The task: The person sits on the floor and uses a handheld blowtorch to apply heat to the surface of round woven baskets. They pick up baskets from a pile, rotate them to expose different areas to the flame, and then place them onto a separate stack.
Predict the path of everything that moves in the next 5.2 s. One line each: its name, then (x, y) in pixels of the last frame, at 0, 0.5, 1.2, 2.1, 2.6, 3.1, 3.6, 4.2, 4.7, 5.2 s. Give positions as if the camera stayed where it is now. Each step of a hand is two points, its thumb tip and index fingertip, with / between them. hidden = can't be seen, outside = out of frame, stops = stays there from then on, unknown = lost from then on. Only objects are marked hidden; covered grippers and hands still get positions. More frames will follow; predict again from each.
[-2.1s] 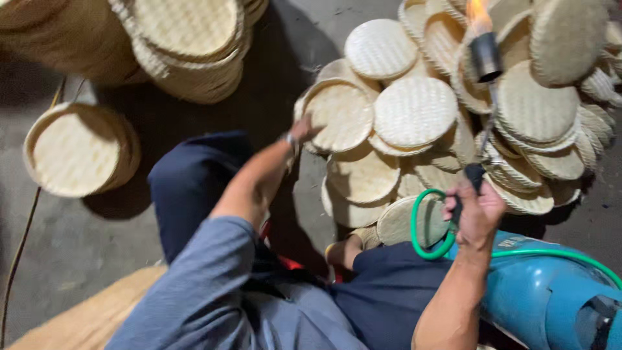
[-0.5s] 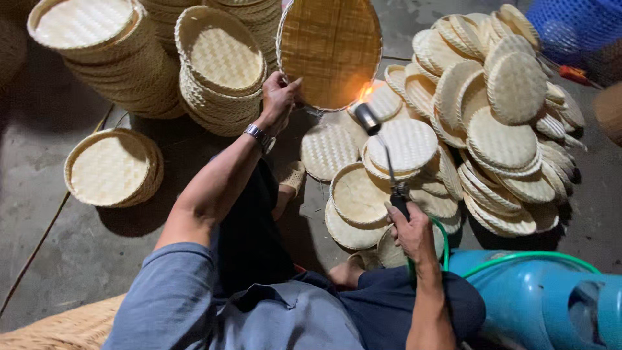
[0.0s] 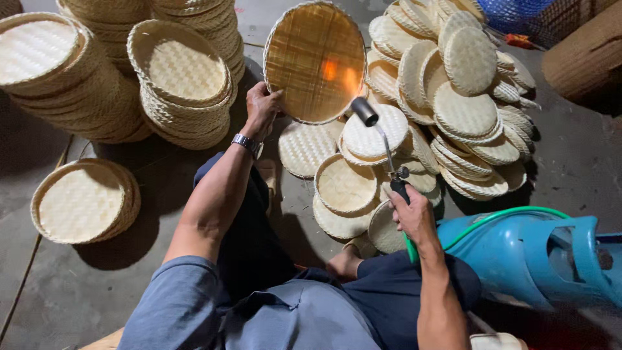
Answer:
gas blowtorch with green hose: (390, 157) (406, 150) (377, 114) (410, 119) (449, 116) (415, 136) (355, 168) (378, 161) (389, 154) (375, 181)
round woven bamboo basket: (315, 63) (319, 75) (327, 98) (336, 92) (362, 136) (347, 187) (316, 98) (300, 82) (313, 96) (311, 96)
left hand: (282, 89)/(281, 88) (283, 96)/(282, 95) (291, 107)/(290, 107) (299, 124)/(301, 120) (311, 124)/(300, 110) (319, 145)/(322, 138) (282, 101)/(282, 93) (265, 96)/(263, 86) (275, 101)/(275, 91) (273, 98)/(273, 89)
right hand: (392, 193)/(390, 200) (405, 182)/(406, 189) (383, 154)/(385, 162) (380, 160)/(384, 167) (406, 161)/(420, 159) (402, 179)/(406, 183) (373, 198)/(373, 206) (392, 193)/(392, 204) (400, 181)/(401, 197) (397, 208)/(397, 219)

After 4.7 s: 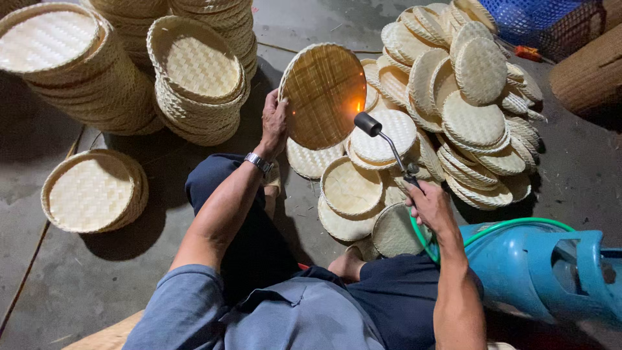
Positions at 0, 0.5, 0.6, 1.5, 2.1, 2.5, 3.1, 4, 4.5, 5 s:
gas blowtorch with green hose: (397, 156) (382, 182) (409, 165) (416, 175) (423, 167) (400, 160) (390, 155) (374, 162) (408, 162) (415, 155)
round woven bamboo basket: (323, 96) (321, 96) (321, 99) (316, 106) (320, 105) (318, 112) (319, 120) (322, 108) (315, 101) (311, 86)
left hand: (285, 100)/(286, 90) (283, 97)/(285, 87) (285, 97)/(286, 86) (319, 76)/(338, 69) (315, 76)/(322, 58) (319, 102)/(321, 89) (286, 100)/(294, 101) (279, 101)/(284, 99) (267, 97)/(277, 92) (259, 88)/(268, 81)
right hand: (407, 183)/(408, 198) (403, 209)/(403, 220) (416, 197)/(415, 213) (438, 208)/(433, 223) (443, 203)/(437, 220) (416, 192)/(411, 209) (402, 186)/(397, 199) (397, 194)/(392, 203) (421, 195)/(419, 212) (424, 190)/(420, 207)

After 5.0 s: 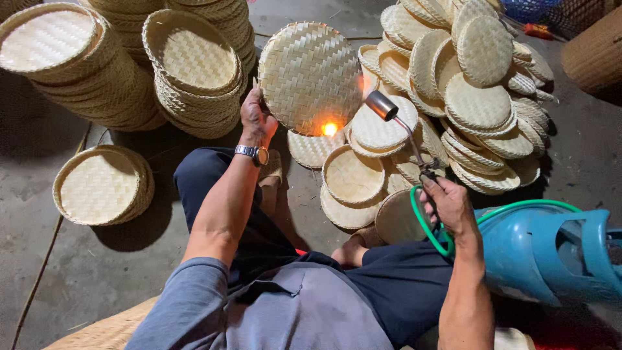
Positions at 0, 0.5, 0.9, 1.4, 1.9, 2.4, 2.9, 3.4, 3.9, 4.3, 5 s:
gas blowtorch with green hose: (415, 146) (412, 145) (406, 149) (387, 137) (394, 131) (430, 142) (425, 135) (421, 128) (455, 116) (474, 116) (472, 115)
round woven bamboo basket: (310, 80) (314, 84) (318, 94) (328, 112) (327, 119) (257, 47) (76, 165) (93, 193) stops
left hand: (257, 84)/(266, 76) (260, 81)/(266, 80) (275, 87)/(282, 87) (299, 103)/(307, 99) (299, 105)/(307, 104) (229, 81)/(231, 66) (128, 178)/(121, 172) (173, 183)/(152, 176) (290, 112)/(299, 96) (369, 175)/(364, 164) (367, 155)/(368, 131)
right hand: (425, 182)/(421, 199) (427, 180)/(424, 197) (418, 181)/(417, 196) (410, 177)/(409, 192) (414, 172)/(414, 186) (440, 180)/(437, 190) unknown

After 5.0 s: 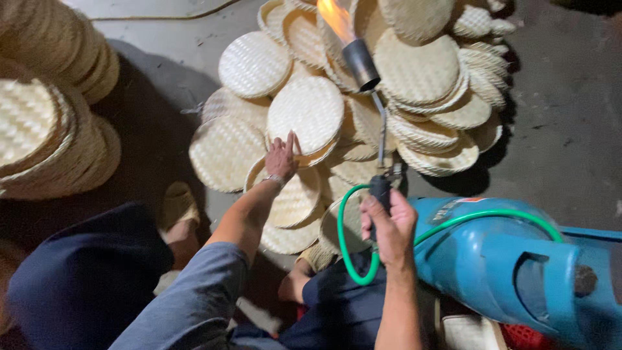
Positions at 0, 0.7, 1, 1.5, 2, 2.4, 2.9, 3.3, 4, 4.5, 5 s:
gas blowtorch with green hose: (382, 136) (374, 148) (344, 175) (295, 204) (291, 229) (293, 215) (270, 249) (285, 216) (315, 219) (366, 201) (333, 208)
round woven bamboo basket: (305, 115) (271, 100) (236, 107) (179, 154) (186, 139) (181, 118) (159, 108) (166, 120) (201, 168) (263, 212) (261, 268)
left hand: (294, 162)/(289, 132) (248, 102)/(245, 102) (181, 98)/(179, 101) (121, 154)/(122, 152) (119, 149)/(123, 143) (118, 136)/(124, 132) (112, 144)/(125, 146) (128, 166)/(137, 165) (160, 213)/(171, 207) (212, 254)/(221, 238) (213, 221)/(222, 198)
right hand: (368, 199)/(368, 199) (364, 204)/(363, 207) (351, 215)/(348, 225) (313, 254)/(316, 266) (304, 273)/(310, 284) (305, 262)/(309, 270) (291, 294)/(296, 305) (298, 269)/(300, 271) (331, 277)/(329, 278) (315, 258)/(335, 251) (325, 276)/(334, 268)

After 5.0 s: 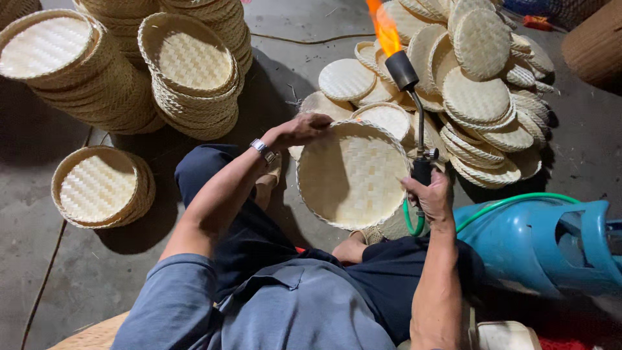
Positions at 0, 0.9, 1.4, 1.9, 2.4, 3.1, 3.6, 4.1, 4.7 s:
gas blowtorch with green hose: (421, 124) (358, 165) (372, 160) (387, 147) (389, 148) (396, 145) (392, 136) (391, 155) (375, 144)
round woven bamboo basket: (352, 175) (318, 94) (298, 79) (303, 77) (307, 76) (312, 96) (312, 104) (306, 95) (300, 129)
left hand: (328, 133)/(333, 123) (287, 113)/(282, 103) (269, 106)/(264, 96) (266, 91)/(262, 82) (267, 78)/(263, 70) (278, 81)/(271, 73) (289, 86)/(293, 76) (301, 85)/(314, 75) (298, 103)/(304, 99)
right hand: (405, 177)/(410, 175) (375, 196)/(382, 207) (383, 192)/(384, 200) (394, 179)/(398, 195) (397, 180)/(401, 197) (406, 174)/(407, 190) (404, 176)/(402, 191) (409, 190)/(410, 207) (392, 178)/(393, 194)

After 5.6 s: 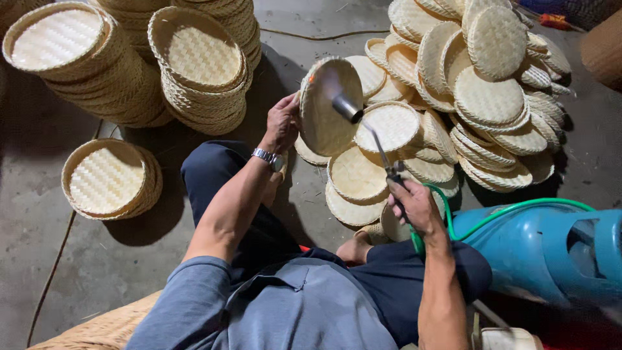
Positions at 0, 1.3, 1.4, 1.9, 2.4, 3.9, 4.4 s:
gas blowtorch with green hose: (380, 148) (410, 131) (420, 135) (397, 164) (424, 114) (421, 128) hidden
round woven bamboo basket: (330, 106) (335, 90) (332, 87) (317, 65) (334, 88) (118, 77) (84, 186)
left hand: (296, 98)/(301, 93) (286, 91)/(292, 84) (283, 91)/(288, 83) (268, 77)/(273, 66) (285, 84)/(291, 79) (158, 114)/(148, 99) (132, 192)/(131, 180)
right hand: (391, 186)/(390, 202) (424, 172)/(426, 191) (431, 172)/(431, 191) (415, 196)/(415, 210) (436, 157)/(434, 175) (431, 165)/(429, 172) unknown

